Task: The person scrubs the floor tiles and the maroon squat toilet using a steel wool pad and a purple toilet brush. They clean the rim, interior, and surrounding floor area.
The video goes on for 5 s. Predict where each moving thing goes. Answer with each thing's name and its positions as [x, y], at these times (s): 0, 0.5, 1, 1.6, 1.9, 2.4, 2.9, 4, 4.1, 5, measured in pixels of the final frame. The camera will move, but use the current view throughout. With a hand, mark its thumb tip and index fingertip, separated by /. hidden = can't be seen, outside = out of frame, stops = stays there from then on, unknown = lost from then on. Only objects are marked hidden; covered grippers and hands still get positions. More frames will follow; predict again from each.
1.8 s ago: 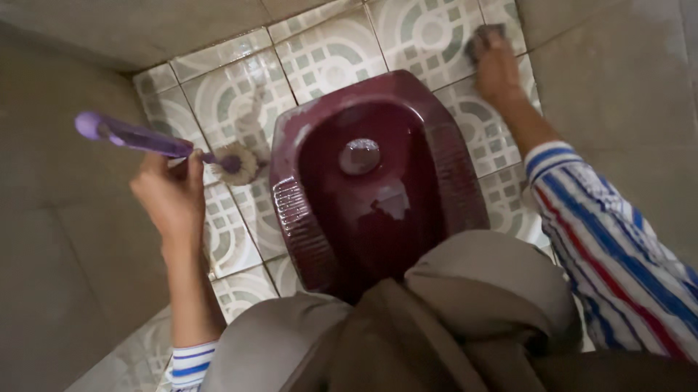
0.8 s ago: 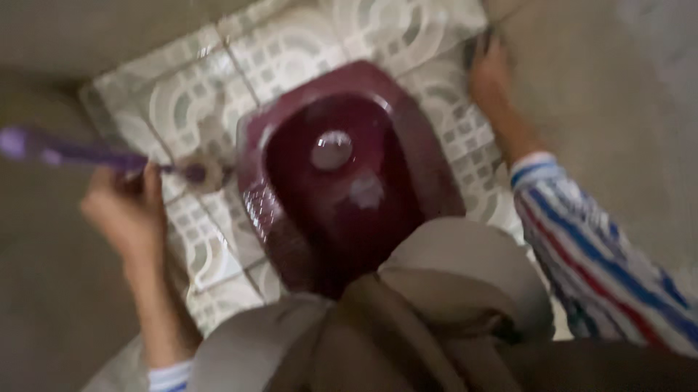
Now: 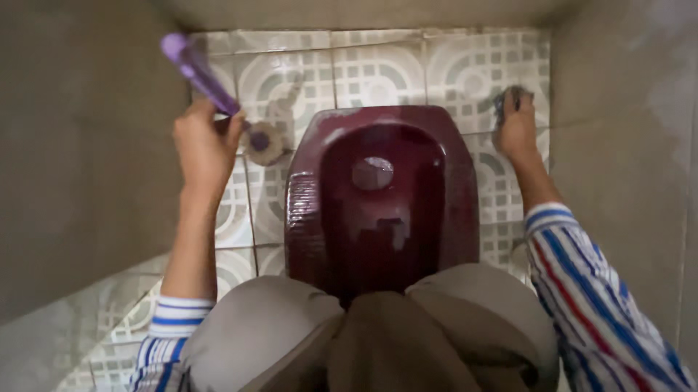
purple toilet brush: [221, 99] [218, 115] [210, 122] [194, 109] [199, 118] [199, 118] [211, 120] [216, 105] [218, 106] [224, 101]
steel wool pad: [510, 102] [451, 85] [393, 72] [426, 86] [316, 114] [412, 91] [395, 92] [478, 132] [483, 156] [375, 82]
left hand: [239, 118]/[230, 111] [231, 129]/[221, 122] [224, 132]/[213, 126] [211, 129]/[200, 124] [215, 131]/[203, 122] [213, 128]/[199, 122] [220, 125]/[207, 120] [234, 122]/[223, 118] [235, 119]/[223, 114] [236, 109]/[222, 105]
right hand: [501, 107]/[506, 91] [460, 103]/[451, 80] [380, 82]/[377, 67] [432, 88]/[412, 84] [326, 119]/[309, 114] [414, 91]/[398, 91] [399, 91]/[385, 92] [478, 139]/[473, 141] [483, 152]/[480, 144] [386, 104]/[370, 96]

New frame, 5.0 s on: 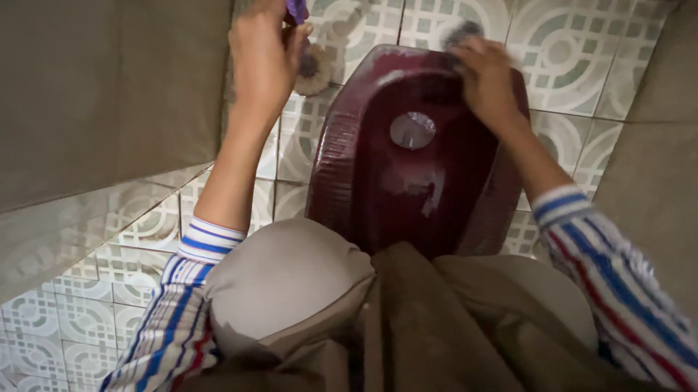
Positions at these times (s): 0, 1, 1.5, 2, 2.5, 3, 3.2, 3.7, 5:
purple toilet brush: [297, 15] [264, 36] [219, 43] [210, 48] [214, 47] [215, 49] [213, 56] [198, 75] [131, 178]
steel wool pad: [462, 38] [335, 86] [315, 118] [336, 83] [326, 94] [301, 155] [331, 85] [298, 157] [210, 74]
left hand: [308, 30]/[293, 20] [269, 50]/[257, 35] [233, 55]/[219, 48] [227, 58]/[212, 53] [230, 60]/[215, 54] [228, 58]/[212, 53] [228, 61]/[209, 56] [209, 88]/[188, 73] [154, 183]/[138, 182]
right hand: [465, 68]/[451, 53] [328, 117]/[330, 111] [318, 147]/[320, 142] [338, 113]/[341, 110] [332, 129]/[333, 125] [310, 173]/[311, 167] [333, 115]/[332, 110] [299, 168]/[293, 165] [211, 72]/[217, 53]

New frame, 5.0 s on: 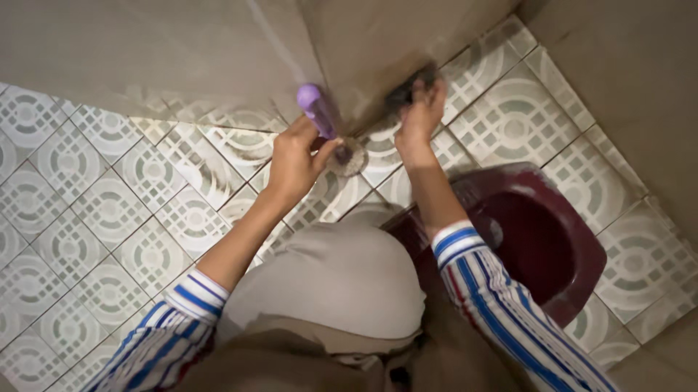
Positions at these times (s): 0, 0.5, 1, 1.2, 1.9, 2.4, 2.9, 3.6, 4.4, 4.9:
purple toilet brush: [327, 127] [333, 135] [338, 133] [329, 124] [329, 140] [329, 139] [325, 123] [345, 140] stops
steel wool pad: [412, 88] [458, 67] [496, 35] [410, 86] [424, 92] [422, 94] [403, 94] [507, 138] [489, 114] [420, 127]
left hand: [339, 144]/[328, 134] [341, 147]/[329, 138] [348, 149]/[337, 140] [346, 141]/[332, 139] [347, 148]/[336, 138] [348, 145]/[337, 137] [349, 139]/[341, 127] [366, 151]/[362, 144] stops
right hand: [417, 89]/[430, 80] [462, 65]/[467, 56] [499, 46]/[511, 33] [436, 80]/[432, 77] [438, 80]/[440, 75] [437, 81]/[438, 77] [397, 116]/[409, 86] [512, 149]/[514, 146] [477, 126]/[475, 117] [423, 139]/[423, 132]

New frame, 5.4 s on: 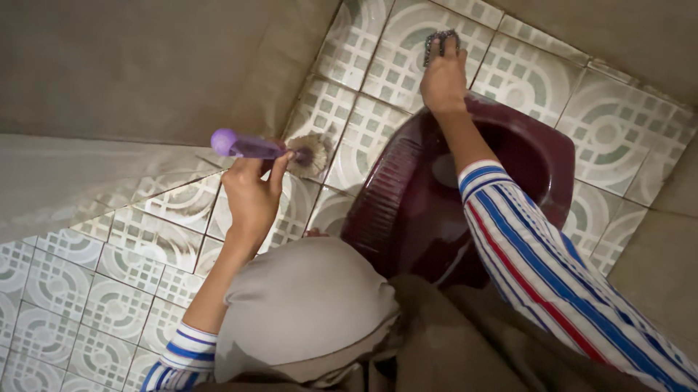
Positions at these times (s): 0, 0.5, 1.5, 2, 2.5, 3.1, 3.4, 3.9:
purple toilet brush: [267, 150] [269, 151] [266, 154] [265, 153] [269, 158] [265, 155] [257, 149] [305, 113]
steel wool pad: [442, 46] [443, 50] [439, 53] [336, 110] [413, 36] [338, 54] [498, 10] [571, 81]
left hand: [289, 154]/[279, 148] [290, 155]/[279, 149] [288, 157]/[278, 150] [286, 158]/[277, 155] [292, 157]/[284, 152] [294, 156]/[287, 147] [291, 150]/[281, 145] [333, 122]/[322, 120]
right hand: [437, 73]/[438, 43] [433, 81]/[439, 45] [432, 83]/[436, 47] [353, 129]/[337, 113] [413, 50]/[410, 36] [355, 68]/[342, 52] [495, 32]/[490, 17] [549, 98]/[552, 88]

